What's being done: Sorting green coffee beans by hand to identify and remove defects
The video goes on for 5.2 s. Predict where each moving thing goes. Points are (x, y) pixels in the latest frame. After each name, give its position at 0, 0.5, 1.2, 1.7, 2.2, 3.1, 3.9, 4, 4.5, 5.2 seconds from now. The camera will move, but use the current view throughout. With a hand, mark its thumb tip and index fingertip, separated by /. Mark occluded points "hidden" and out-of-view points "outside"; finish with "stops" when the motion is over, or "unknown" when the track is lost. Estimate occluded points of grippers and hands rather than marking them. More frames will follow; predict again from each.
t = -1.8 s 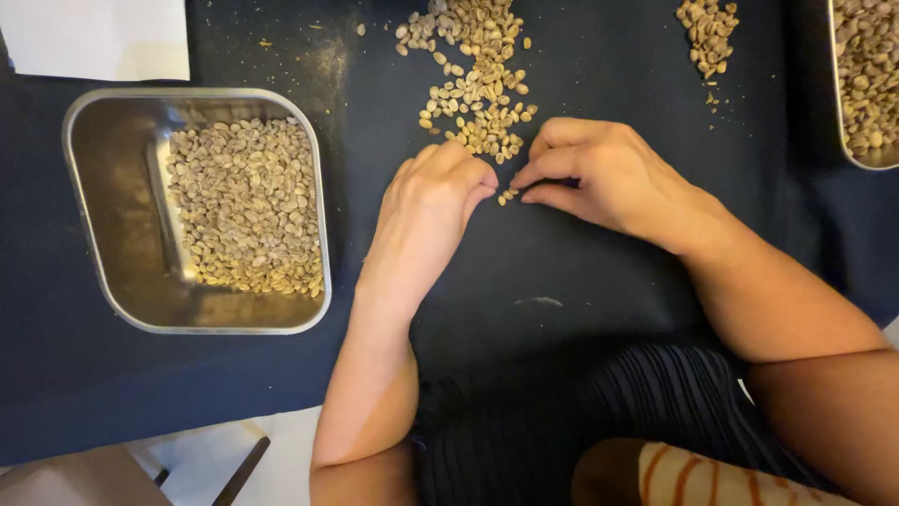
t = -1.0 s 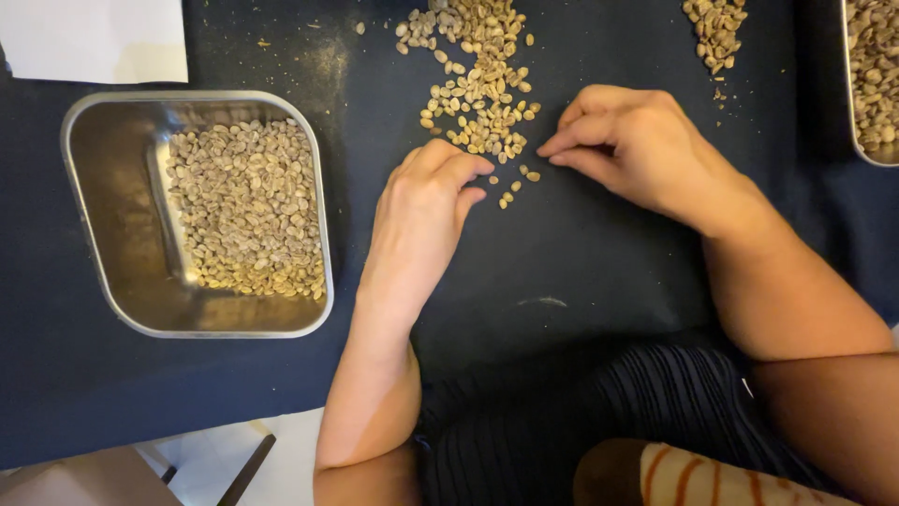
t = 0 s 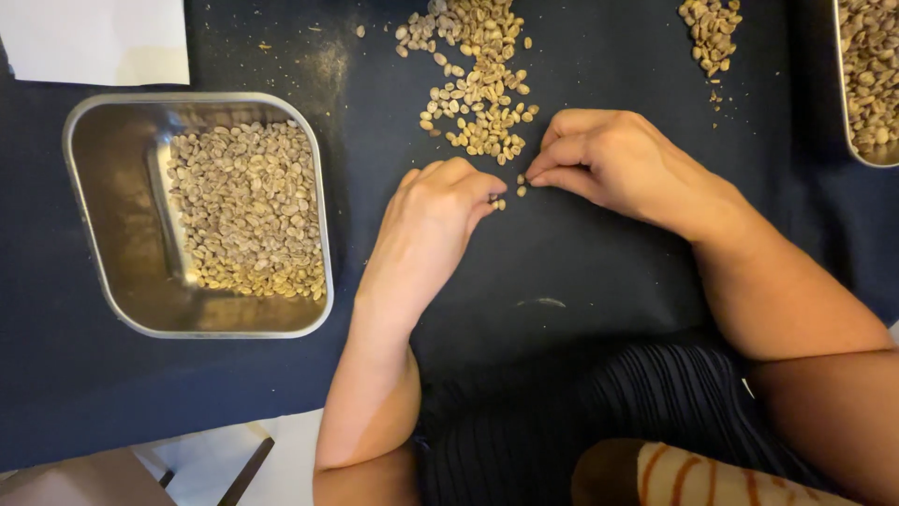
small bunch of green coffee beans: (499, 204) (497, 203) (500, 202) (497, 200) (494, 207) (487, 223) (492, 235) (491, 238) (497, 250) hidden
left hand: (488, 211)/(499, 190) (488, 215)/(491, 193) (496, 215)/(490, 202) (489, 218)/(491, 190) (503, 194)/(500, 210) (483, 224)/(487, 204) (492, 234)/(500, 219) (490, 237)/(498, 224) (499, 249)/(502, 236) (224, 254)/(217, 251)
right hand: (536, 184)/(529, 180) (537, 171)/(530, 165) (520, 183)/(519, 176) (548, 185)/(524, 165) (516, 189)/(526, 196) (521, 206)/(522, 205) (519, 217)/(525, 214) (518, 217)/(519, 213) (516, 229)/(513, 221) (252, 244)/(244, 238)

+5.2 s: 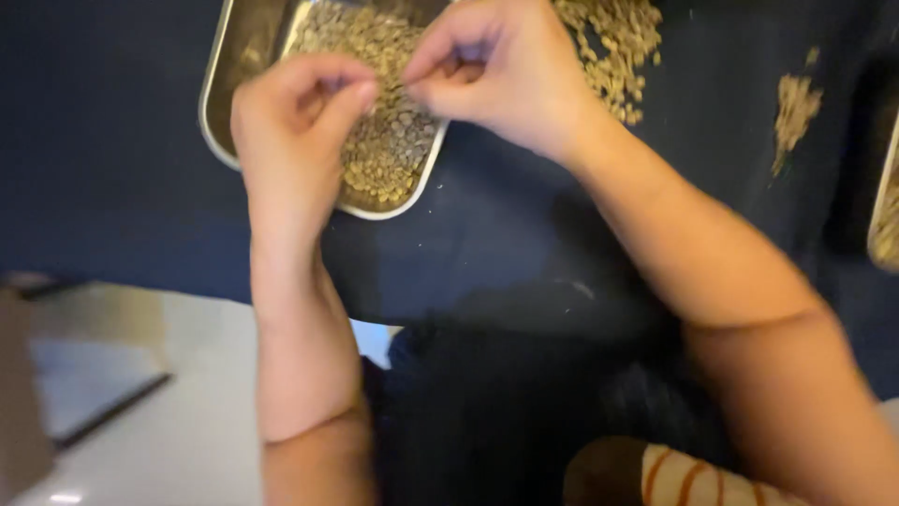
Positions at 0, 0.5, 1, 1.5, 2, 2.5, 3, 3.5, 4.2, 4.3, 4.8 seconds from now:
small cluster of green coffee beans: hidden hidden hidden (621, 133) (621, 133) (615, 132) (625, 128) (642, 126) stops
left hand: (372, 88)/(371, 80) (356, 74)/(374, 67) (518, 88)/(527, 54) (593, 135)/(603, 122) (578, 159)/(589, 143) (579, 154)/(603, 135) (574, 163)/(602, 136) (568, 176)/(592, 141) (599, 158)/(588, 153) (600, 153)/(588, 154) (594, 146)/(584, 144)
right hand: (405, 90)/(408, 78) (417, 74)/(402, 53) (645, 93)/(651, 67) (628, 152)/(632, 135) (622, 164)/(622, 158) (630, 144)/(621, 135) (622, 150)/(620, 144) (622, 150)/(627, 147) (629, 149)/(627, 142) (625, 152)/(624, 143) (610, 152)/(613, 149)

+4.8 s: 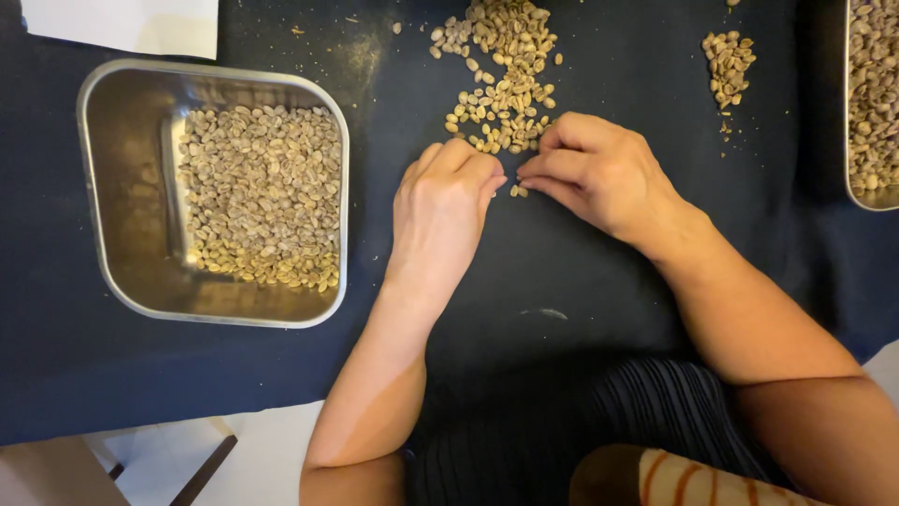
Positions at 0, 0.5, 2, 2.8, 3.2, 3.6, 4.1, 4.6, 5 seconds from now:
left hand: (505, 181)/(494, 182) (495, 199)/(484, 194) (514, 207)/(518, 169) (513, 215)/(520, 173) (509, 219)/(515, 184) (513, 190)/(501, 207) (503, 213)/(493, 222) (508, 233)/(502, 223) (502, 228)/(512, 183)
right hand: (528, 177)/(529, 172) (533, 183)/(532, 177) (541, 170)/(538, 166) (555, 182)/(553, 178) (532, 201)/(534, 197) (563, 173)/(557, 154) (550, 202)/(550, 182) (548, 192)/(546, 179) (548, 187)/(549, 181)

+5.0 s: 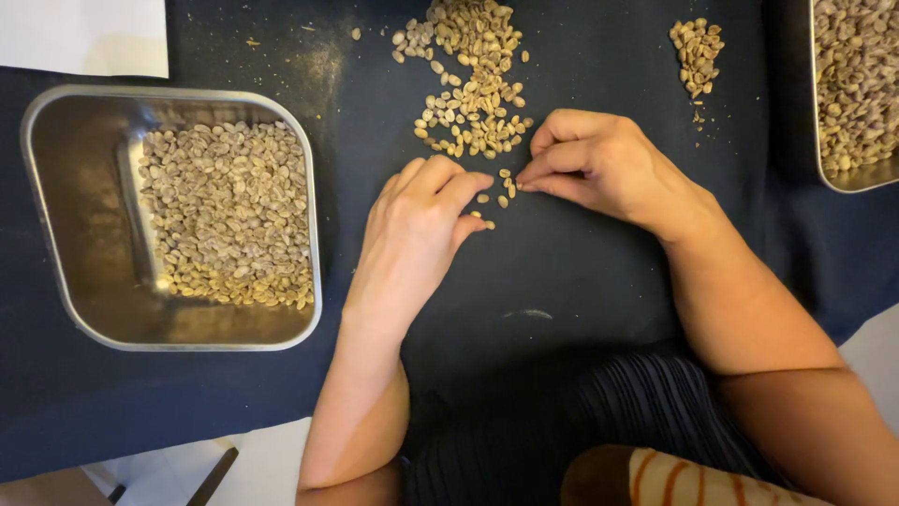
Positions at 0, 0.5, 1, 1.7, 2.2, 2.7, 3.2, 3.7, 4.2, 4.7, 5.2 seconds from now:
left hand: (480, 233)/(487, 187) (483, 235)/(487, 187) (487, 233)/(493, 188) (496, 235)/(498, 193) (505, 236)/(510, 172) (503, 239)/(506, 174) (492, 190)/(497, 179) (502, 196)/(504, 189) (520, 200)/(522, 197) (513, 201)/(522, 207) (515, 206)/(520, 212)
right hand: (525, 189)/(525, 182) (528, 193)/(524, 184) (530, 193)/(528, 187) (533, 194)/(529, 187) (530, 196)/(531, 188) (525, 197)/(527, 187) (524, 194)/(534, 189) (527, 198)/(535, 191) (523, 202)/(528, 194) (527, 205)/(530, 200) (531, 211)/(529, 203)

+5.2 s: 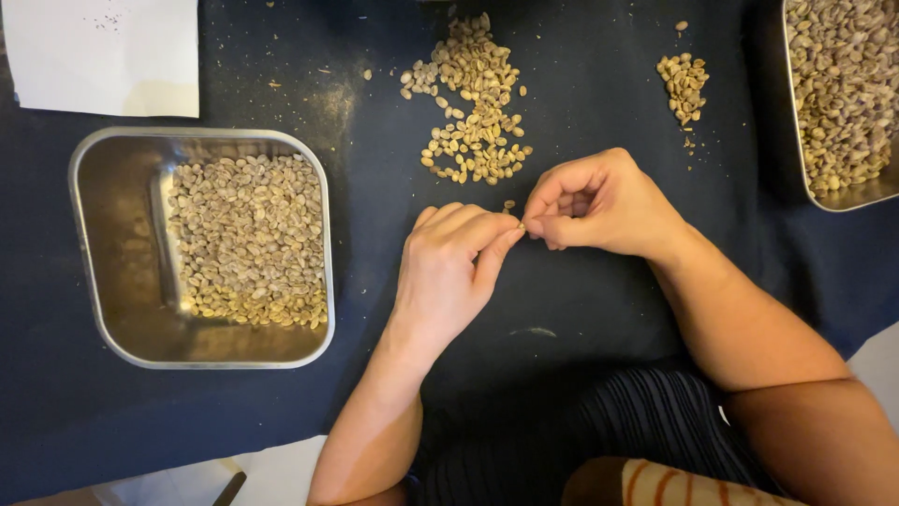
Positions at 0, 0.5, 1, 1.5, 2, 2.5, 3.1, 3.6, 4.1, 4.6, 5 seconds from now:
left hand: (516, 229)/(521, 234) (516, 229)/(518, 237) (517, 232)/(519, 242) (508, 231)/(509, 238) (511, 230)/(520, 245) (513, 234)/(524, 249) (515, 232)/(521, 245) (519, 224)/(530, 230) (486, 218)/(492, 210) (500, 239)/(498, 219) (503, 251)/(498, 211)
right hand: (532, 233)/(529, 226) (532, 234)/(529, 229) (536, 241)/(528, 234) (522, 232)/(523, 231) (525, 233)/(529, 233) (528, 235)/(529, 236) (530, 234)/(531, 230) (529, 225)/(529, 218) (553, 182)/(545, 176) (515, 209)/(517, 207) (513, 216)/(513, 205)

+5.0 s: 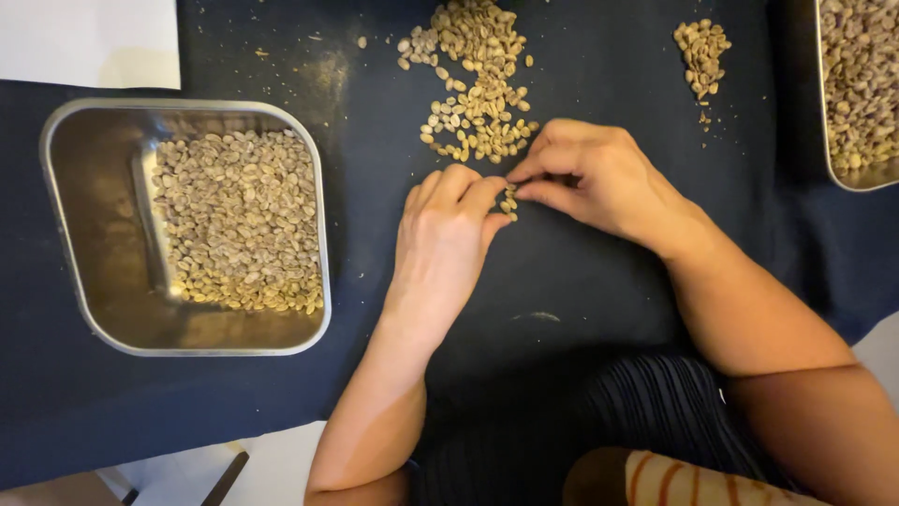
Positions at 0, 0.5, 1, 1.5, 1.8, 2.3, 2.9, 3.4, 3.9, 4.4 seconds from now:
left hand: (505, 230)/(501, 189) (500, 230)/(504, 185) (486, 234)/(490, 186) (492, 231)/(492, 195) (501, 222)/(494, 197) (538, 209)/(536, 186) (529, 200)/(531, 189) (481, 226)/(479, 194) (495, 230)/(486, 202) (490, 211)/(481, 219)
right hand: (516, 194)/(517, 182) (518, 185)/(522, 180) (525, 180)/(519, 170) (520, 185)/(500, 173) (513, 187)/(509, 185) (547, 197)/(537, 191) (544, 196)/(530, 193) (721, 71)/(706, 46) (501, 226)/(493, 190) (527, 204)/(525, 200)

